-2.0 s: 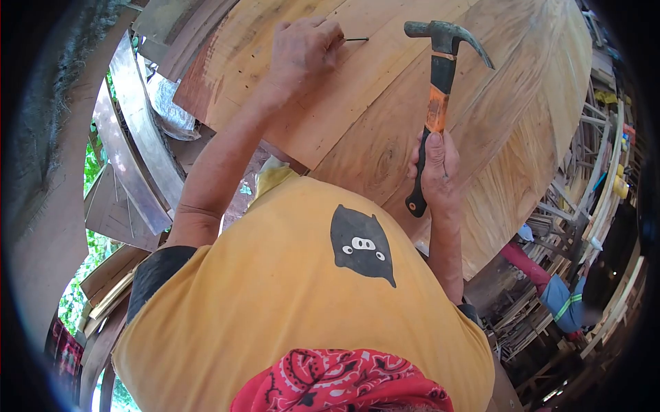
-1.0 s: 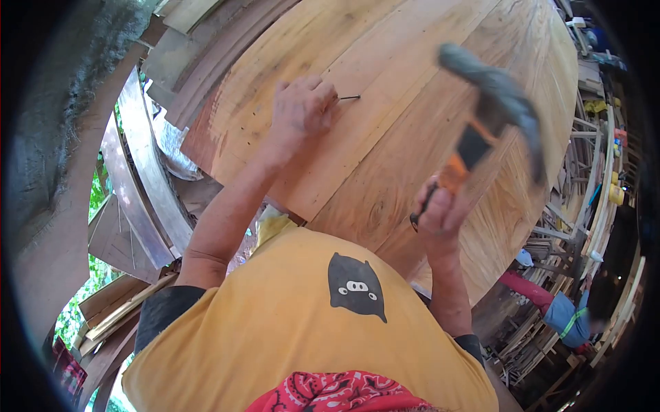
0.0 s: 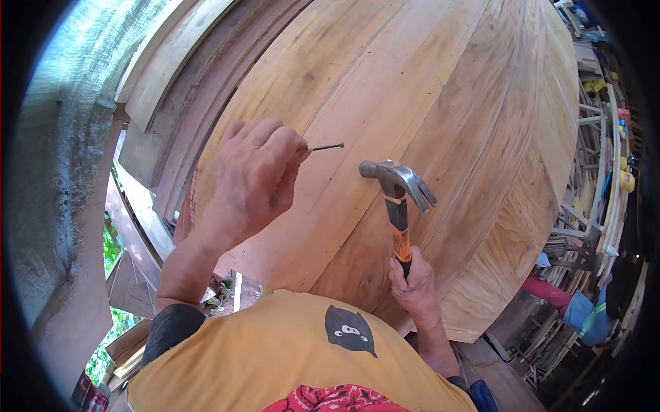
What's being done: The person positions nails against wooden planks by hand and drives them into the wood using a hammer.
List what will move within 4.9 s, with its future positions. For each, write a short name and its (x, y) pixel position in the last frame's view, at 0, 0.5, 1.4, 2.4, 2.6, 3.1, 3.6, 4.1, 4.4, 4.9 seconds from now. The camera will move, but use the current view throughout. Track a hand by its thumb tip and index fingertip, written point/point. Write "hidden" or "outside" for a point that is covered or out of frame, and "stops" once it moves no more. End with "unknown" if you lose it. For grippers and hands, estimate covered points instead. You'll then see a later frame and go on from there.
claw hammer with orange and black handle: (400, 233) (403, 222) (490, 60) (424, 117) stops
long metal nail: (324, 147) (348, 45) (348, 46) (302, 89) (311, 103) (321, 57) (353, 29) (286, 104) (244, 114) (223, 107)
left hand: (295, 154)/(297, 153) (331, 45)/(329, 43) (329, 46)/(329, 48) (281, 98)/(284, 94) (293, 113)/(293, 111) (302, 65)/(302, 63) (335, 31)/(335, 30) (263, 115)/(266, 110) (226, 125)/(227, 122) (218, 116)/(222, 115)
right hand: (392, 261)/(402, 258) (392, 250)/(402, 253) (466, 94)/(447, 116) (423, 145)/(419, 164) (423, 145)/(418, 164) (424, 148)/(420, 164) (425, 147)/(421, 165) (424, 145)/(421, 166) (422, 144)/(417, 164) (422, 145)/(415, 163)

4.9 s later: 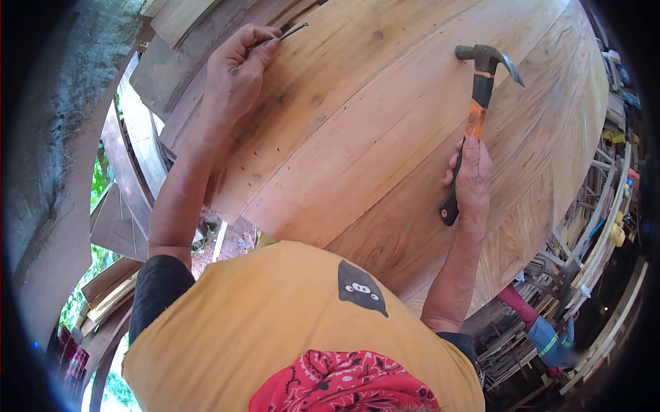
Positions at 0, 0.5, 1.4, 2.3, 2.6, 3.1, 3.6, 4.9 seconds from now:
claw hammer with orange and black handle: (477, 111) (478, 112) (477, 113) (475, 114) (478, 117) (477, 122) (472, 124) (462, 122)
long metal nail: (280, 37) (238, 81) outside outside (432, 0) outside outside outside
left hand: (273, 45)/(277, 45) (221, 93)/(224, 88) outside outside outside outside outside outside
right hand: (471, 136)/(457, 151) (472, 137)/(458, 149) (469, 138)/(460, 154) (457, 139)/(462, 151) (455, 137)/(462, 149) (456, 139)/(462, 151) (456, 133)/(466, 153) (459, 141)/(454, 164)

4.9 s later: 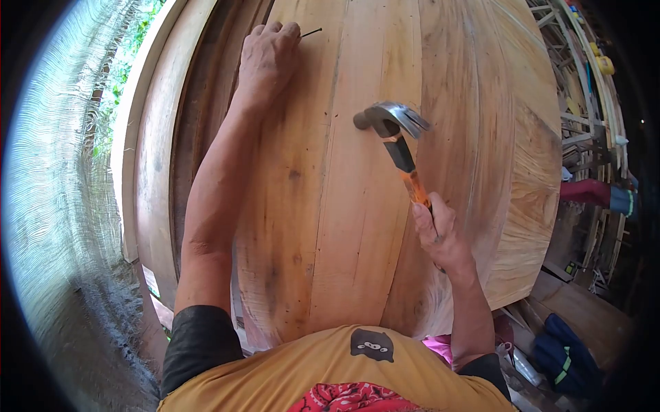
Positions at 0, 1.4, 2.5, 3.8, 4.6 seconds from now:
claw hammer with orange and black handle: (410, 178) (460, 95) (479, 206) (456, 239) (443, 288)
long metal nail: (309, 33) hidden (423, 133) hidden (375, 263)
left hand: (291, 37)/(290, 37) (352, 42)/(351, 42) (408, 137)/(406, 134) (410, 137)/(404, 135) (360, 265)/(359, 262)
right hand: (417, 204)/(428, 216) (454, 122)/(464, 135) (483, 233)/(464, 241) (446, 272)/(453, 269) (426, 307)/(427, 307)

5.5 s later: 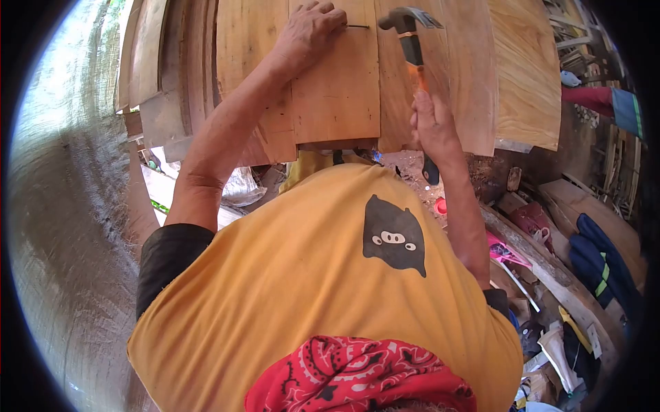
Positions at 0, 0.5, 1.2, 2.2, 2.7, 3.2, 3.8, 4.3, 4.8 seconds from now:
claw hammer with orange and black handle: (417, 72) (412, 79) (434, 142) (426, 130) (438, 162) (443, 167) (439, 172) (413, 171) (470, 181)
long metal nail: (356, 27) (356, 27) (360, 73) (358, 75) (374, 103) (361, 123) (360, 122) (362, 125) (367, 125)
left hand: (342, 28)/(338, 25) (342, 25)/(338, 23) (345, 73)/(342, 67) (342, 75)/(341, 70) (359, 106)/(356, 104) (344, 129)/(344, 128) stops
right hand: (419, 92)/(415, 111) (415, 96)/(413, 113) (439, 163)/(425, 177) (419, 147)/(413, 160) (441, 178)/(433, 190) (453, 188)/(441, 193) (445, 193)/(429, 202) (417, 193)/(420, 194) (475, 202)/(458, 206)

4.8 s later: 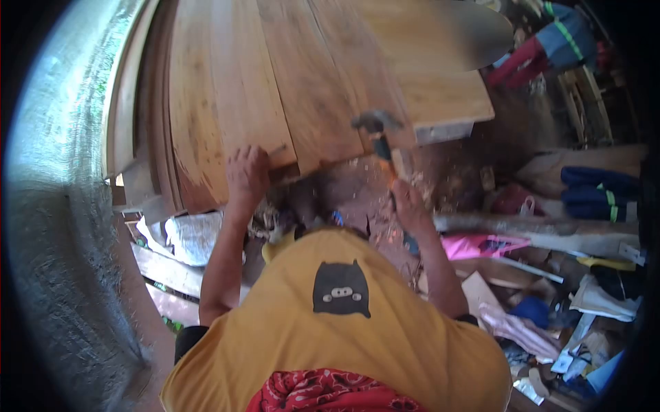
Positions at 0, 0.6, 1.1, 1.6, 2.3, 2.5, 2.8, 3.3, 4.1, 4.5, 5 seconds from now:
claw hammer with orange and black handle: (387, 165) (478, 211) (444, 187) (347, 177) (291, 161) (308, 167) (298, 165) (295, 172) (312, 188) (313, 189) (301, 157)
long metal nail: (276, 150) (273, 150) (261, 140) (233, 165) (247, 160) (247, 160) (248, 159) (245, 159) (241, 159) (212, 154) (210, 161)
left hand: (263, 159)/(262, 157) (265, 158)/(263, 160) (249, 148)/(247, 150) (223, 171)/(220, 170) (237, 163)/(234, 163) (237, 165)/(234, 164) (238, 164)/(235, 163) (232, 170)/(230, 168) (231, 166)/(230, 164) (205, 162)/(200, 164) (204, 171)/(202, 173)
right hand: (398, 181)/(389, 194) (478, 224)/(459, 231) (449, 201)/(433, 212) (353, 197)/(348, 211) (292, 183)/(294, 190) (301, 188)/(305, 195) (303, 183)/(306, 196) (302, 194)/(303, 192) (322, 201)/(328, 218) (320, 199)/(325, 217) (303, 179)/(310, 193)

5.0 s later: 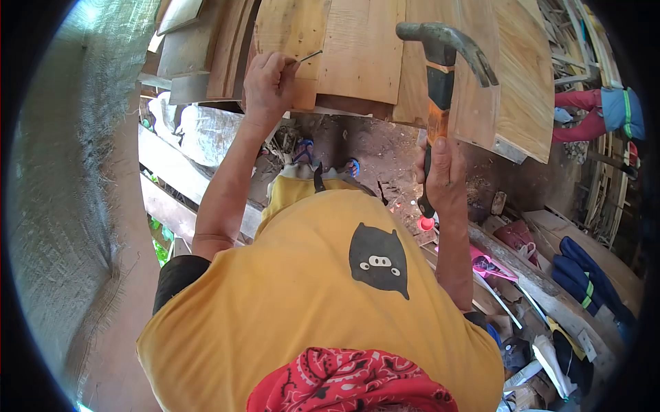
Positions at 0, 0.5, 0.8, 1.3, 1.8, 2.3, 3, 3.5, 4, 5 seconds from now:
claw hammer with orange and black handle: (438, 113) (405, 123) (436, 100) (427, 98) (406, 126) (452, 118) (379, 97) (378, 97) (391, 101) (490, 97)
long metal nail: (309, 57) (315, 72) (316, 72) (314, 72) (319, 76) (320, 71) (314, 72) (315, 73) (317, 73) (404, 50)
left hand: (294, 64)/(291, 65) (296, 78)/(297, 77) (298, 77)/(297, 76) (296, 75)/(296, 72) (298, 75)/(295, 75) (304, 73)/(301, 71) (302, 86)/(300, 77) (301, 85)/(302, 77) (302, 81)/(302, 76) (392, 49)/(389, 47)
right hand: (436, 138)/(421, 151) (412, 144)/(399, 163) (432, 123)/(406, 131) (411, 115)/(398, 128) (412, 143)/(398, 164) (456, 138)/(444, 154) (395, 112)/(401, 126) (394, 114)/(399, 120) (405, 119)/(408, 132) (496, 117)/(483, 131)

